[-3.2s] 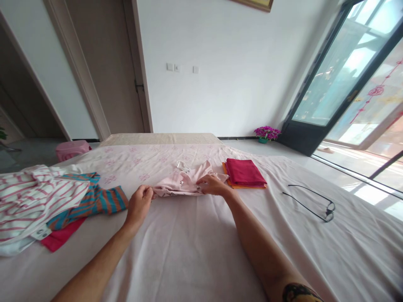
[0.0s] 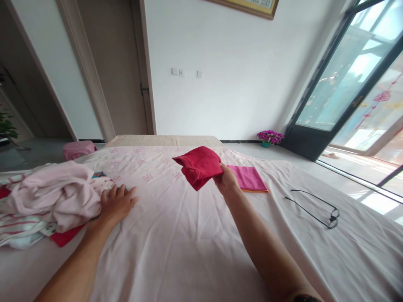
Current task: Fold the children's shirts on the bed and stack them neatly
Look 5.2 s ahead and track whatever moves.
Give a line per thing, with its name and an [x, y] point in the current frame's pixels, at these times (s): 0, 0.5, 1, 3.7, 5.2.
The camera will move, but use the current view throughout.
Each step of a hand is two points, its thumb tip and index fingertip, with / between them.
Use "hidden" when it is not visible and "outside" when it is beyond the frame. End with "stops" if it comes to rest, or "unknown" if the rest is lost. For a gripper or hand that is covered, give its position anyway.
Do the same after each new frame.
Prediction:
dark red shirt: [200, 166] [183, 188] hidden [88, 174] [83, 176]
magenta shirt with rabbit print: [248, 178] [248, 178] [248, 178] [247, 176] [200, 198]
left hand: [136, 197]/[134, 191] [125, 192]/[131, 185] [146, 193]/[154, 189] [90, 185]/[94, 177] [127, 205]/[128, 195]
right hand: [217, 165]/[216, 163] [179, 204]/[178, 192] unknown

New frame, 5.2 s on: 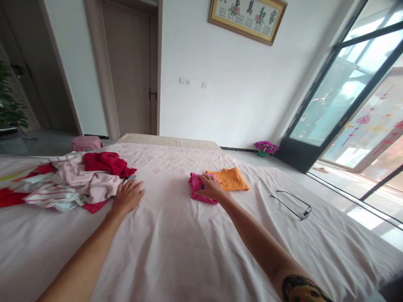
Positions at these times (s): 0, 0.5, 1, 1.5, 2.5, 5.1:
magenta shirt with rabbit print: [201, 188] [195, 167] [185, 182] [177, 194] [182, 205] [114, 155]
orange printed T-shirt: [230, 179] [230, 179] [230, 179] [230, 179] [230, 179] [189, 184]
left hand: [143, 190]/[142, 183] [141, 190]/[142, 184] [137, 185]/[139, 181] [148, 189]/[148, 186] [184, 191]/[180, 185] [132, 180]/[133, 174]
right hand: [198, 190]/[198, 178] [202, 149]/[200, 154] unknown

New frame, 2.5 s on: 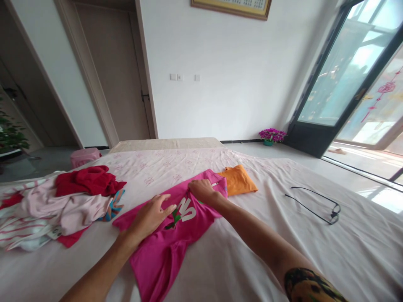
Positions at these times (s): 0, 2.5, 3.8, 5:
magenta shirt with rabbit print: [173, 225] [50, 181] stops
orange printed T-shirt: [238, 180] [183, 194] [174, 195] [174, 206]
left hand: [175, 206]/[172, 197] [115, 198]/[117, 190] [136, 188]/[136, 183] [152, 198]/[152, 200]
right hand: [192, 188]/[191, 191] [213, 182]/[210, 174] [226, 170]/[226, 165] [207, 184]/[204, 185]

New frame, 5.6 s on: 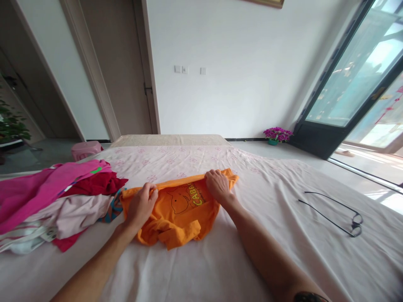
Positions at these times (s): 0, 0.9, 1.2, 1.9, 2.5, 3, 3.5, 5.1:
orange printed T-shirt: [179, 209] [115, 135] [88, 169] [66, 176] [66, 176] [97, 175] [132, 174] [187, 191]
left hand: [155, 190]/[155, 190] [85, 115]/[86, 106] [49, 181]/[62, 173] [106, 206]/[115, 198] [83, 214]/[96, 206] unknown
right hand: [209, 177]/[206, 179] [210, 169]/[207, 164] [206, 184]/[203, 177] [203, 188]/[202, 181] [203, 189]/[202, 182] [203, 188]/[202, 182] [205, 184]/[202, 181] [224, 159]/[223, 160]

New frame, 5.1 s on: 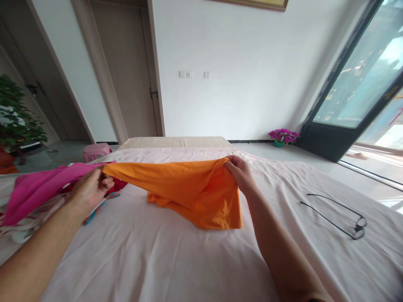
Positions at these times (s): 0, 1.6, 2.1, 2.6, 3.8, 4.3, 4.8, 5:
orange printed T-shirt: [189, 190] [159, 207] [176, 122] [186, 169] [185, 175] [186, 196] stops
right hand: [224, 161]/[223, 162] [229, 209]/[216, 200] [242, 108]/[246, 110] [241, 188]/[236, 188] [243, 192]/[234, 191] [253, 213]/[245, 212] [203, 170]/[205, 164] [213, 168]/[215, 164]

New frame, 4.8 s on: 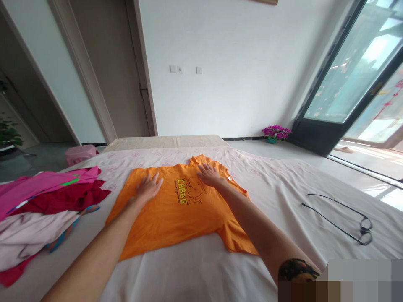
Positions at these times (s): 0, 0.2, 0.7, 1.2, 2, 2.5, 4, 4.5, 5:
orange printed T-shirt: [176, 208] [176, 208] [176, 208] [176, 208] [176, 208] [176, 208] [175, 210] [174, 193] [173, 190]
left hand: [161, 180]/[158, 175] [145, 182]/[140, 177] [161, 182]/[156, 176] [147, 200]/[141, 190] [139, 227]/[138, 208] [133, 229]/[133, 213] [89, 276]/[106, 261] [106, 203]/[108, 200] [119, 200]/[113, 189]
right hand: [197, 173]/[199, 165] [208, 170]/[210, 165] [198, 178]/[202, 169] [222, 191]/[223, 181] [232, 210]/[232, 197] [231, 253]/[232, 250] [277, 258]/[256, 249] [250, 186]/[239, 184] [233, 176]/[231, 172]

